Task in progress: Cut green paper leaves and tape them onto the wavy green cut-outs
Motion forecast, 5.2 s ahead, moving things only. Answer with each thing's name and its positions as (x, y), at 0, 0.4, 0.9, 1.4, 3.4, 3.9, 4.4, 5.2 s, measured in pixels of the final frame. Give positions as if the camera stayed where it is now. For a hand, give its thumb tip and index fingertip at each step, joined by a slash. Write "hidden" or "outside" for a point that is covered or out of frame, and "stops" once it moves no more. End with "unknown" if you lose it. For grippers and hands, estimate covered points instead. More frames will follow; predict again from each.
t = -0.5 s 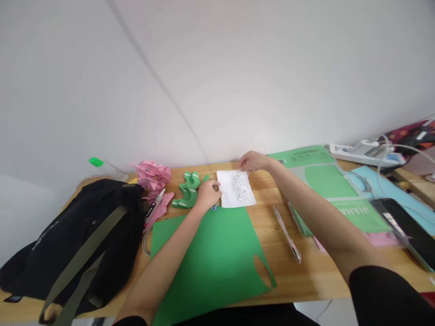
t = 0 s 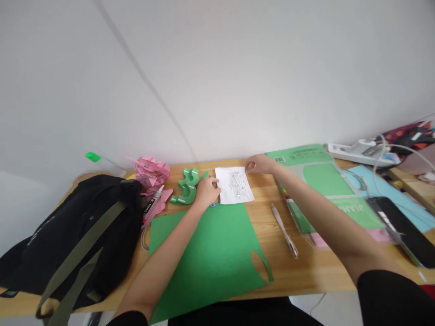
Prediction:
white tissue with small beads: (235, 185) (233, 184) (234, 183) (233, 183) (246, 170) (245, 177) (246, 176) (245, 181)
crumpled white tissue ball: hidden hidden hidden hidden hidden (272, 177) (275, 179) (262, 181)
left hand: (216, 190)/(220, 182) (217, 188)/(219, 182) (217, 187)/(219, 179) (222, 169)/(218, 167) (230, 165)/(230, 167) (235, 174)/(233, 175) (232, 176)/(232, 175) (239, 175)/(244, 175)
right hand: (251, 171)/(247, 169) (245, 172)/(249, 172) (240, 169)/(239, 173) (250, 195)/(254, 202) (267, 167)/(265, 166) (260, 169)/(261, 170) (262, 165)/(261, 169) (249, 172)/(253, 173)

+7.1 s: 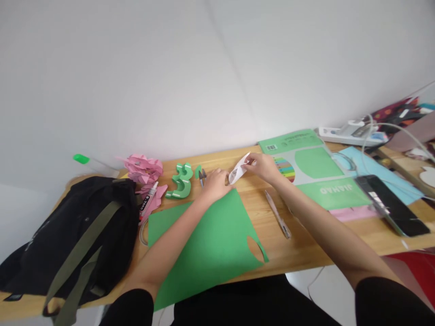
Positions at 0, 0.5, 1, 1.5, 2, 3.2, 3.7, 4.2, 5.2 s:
white tissue with small beads: (238, 170) (239, 171) (235, 171) (233, 171) (237, 167) hidden hidden hidden (243, 151)
clear glue bottle with green cap: (99, 168) (99, 168) (99, 168) (99, 168) (99, 168) (99, 168) (91, 168) (92, 108) (284, 142)
left hand: (232, 187)/(230, 179) (229, 180)/(234, 180) (227, 174)/(232, 174) (230, 172)/(233, 163) (229, 170)/(232, 169) unknown
right hand: (244, 166)/(244, 165) (244, 170)/(243, 169) (239, 171)/(239, 171) (235, 171)/(232, 166) (250, 159)/(246, 153) (125, 140)/(129, 139) (75, 170)/(87, 164) (78, 99)/(98, 101) (284, 137)/(295, 142)

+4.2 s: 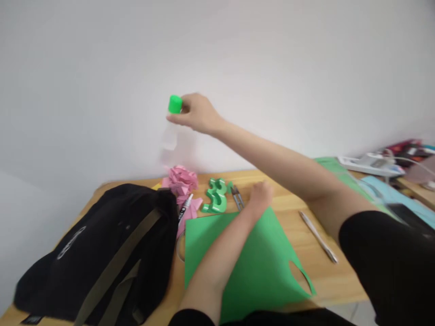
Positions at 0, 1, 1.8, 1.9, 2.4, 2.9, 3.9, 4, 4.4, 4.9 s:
clear glue bottle with green cap: (172, 123) (324, 167) (287, 158) (285, 158) (279, 160) (276, 160) (282, 155) stops
left hand: (280, 190)/(276, 182) (275, 171)/(272, 166) (275, 169)/(270, 166) (274, 168)/(270, 164) (273, 167)/(269, 163) (277, 177)/(271, 169) (271, 172)/(266, 168) (270, 173)/(266, 168) (273, 192)/(269, 186) (257, 294)/(250, 266)
right hand: (171, 116)/(180, 118) (326, 162)/(336, 167) (290, 153)/(293, 156) (289, 153)/(291, 156) (280, 156)/(283, 158) (274, 157)/(276, 155) (278, 154)/(282, 153) (278, 155)/(281, 152) (279, 156)/(279, 154) (301, 210)/(297, 211)

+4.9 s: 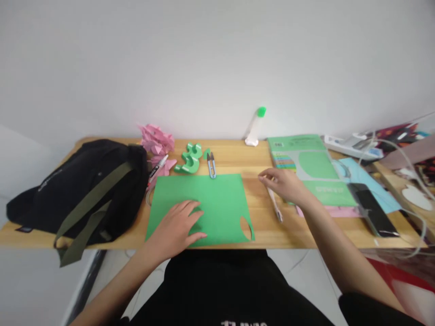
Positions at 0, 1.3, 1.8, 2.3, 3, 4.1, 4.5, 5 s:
green paper sheet with leaf-shaped hole: (200, 207) (249, 146) (228, 197) (224, 204) (229, 239) (192, 169) (216, 165) (217, 167)
small blue-handled thread snips: (211, 165) (211, 165) (211, 165) (211, 165) (211, 165) (256, 160) (260, 177) (276, 174)
white pen: (275, 205) (275, 205) (275, 205) (275, 209) (275, 180) hidden hidden hidden
left hand: (203, 234)/(203, 216) (178, 188)/(200, 173) (215, 222)/(220, 221) (230, 261)/(233, 252) (229, 266)/(225, 265) (214, 196)/(210, 190) (231, 186)/(228, 191) (237, 193)/(234, 205)
right hand: (261, 178)/(258, 179) (267, 150)/(268, 147) (282, 173)/(280, 174) (277, 215)/(275, 210) (282, 193)/(277, 179) (254, 156)/(246, 166) (249, 178)/(259, 187) (274, 172)/(265, 179)

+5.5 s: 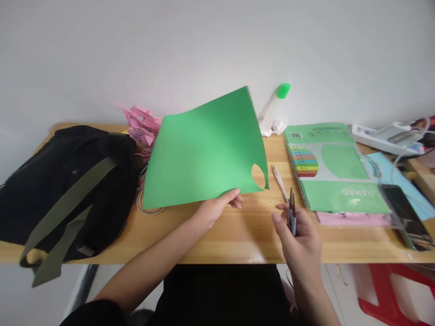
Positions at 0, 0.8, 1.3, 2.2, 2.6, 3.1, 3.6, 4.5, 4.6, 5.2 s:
green paper sheet with leaf-shaped hole: (205, 154) (206, 162) (207, 157) (209, 158) (211, 157) (210, 160) (210, 160) (213, 163) stops
small blue-handled thread snips: (292, 213) (280, 190) (268, 226) (250, 211) (249, 212) (250, 213) (251, 213) (257, 212) (257, 212) (260, 211)
right hand: (274, 215)/(274, 211) (265, 189)/(263, 194) (273, 215)/(259, 223) (253, 201)/(239, 215) (252, 202)/(239, 217) (254, 201)/(240, 216) (254, 201)/(241, 217) (257, 199)/(246, 215) (258, 198)/(247, 215) (260, 198)/(250, 215)

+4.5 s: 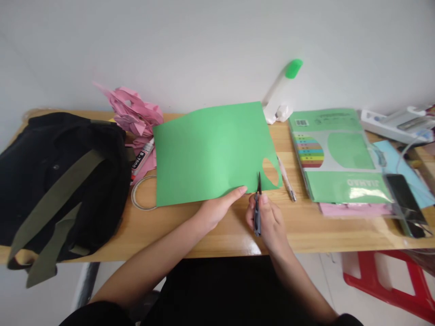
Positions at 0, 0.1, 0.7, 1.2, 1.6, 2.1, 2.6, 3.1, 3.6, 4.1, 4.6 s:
green paper sheet with leaf-shaped hole: (213, 154) (214, 154) (215, 155) (216, 155) (217, 154) (220, 156) (221, 156) (210, 164) (210, 167) (212, 166) (223, 171)
small blue-handled thread snips: (258, 204) (259, 204) (262, 203) (265, 202) (268, 202) (274, 202) (281, 203) (278, 224) (277, 224) (277, 225) (286, 237)
left hand: (245, 187)/(241, 189) (246, 187)/(241, 190) (246, 188)/(242, 187) (247, 190)/(243, 187) (248, 190)/(243, 187) (251, 194)/(249, 185) (253, 195)/(249, 189) (251, 194)/(246, 195) (251, 196)/(248, 193) (251, 198)/(249, 190) (255, 206)/(250, 195)
right hand: (262, 193)/(249, 209) (262, 193)/(250, 210) (265, 193)/(253, 210) (267, 191)/(257, 208) (268, 190)/(261, 209) (274, 190)/(268, 208) (279, 191)/(273, 211) (274, 212)/(275, 236) (273, 213)/(278, 236) (274, 213)/(278, 238) (284, 224)/(286, 251)

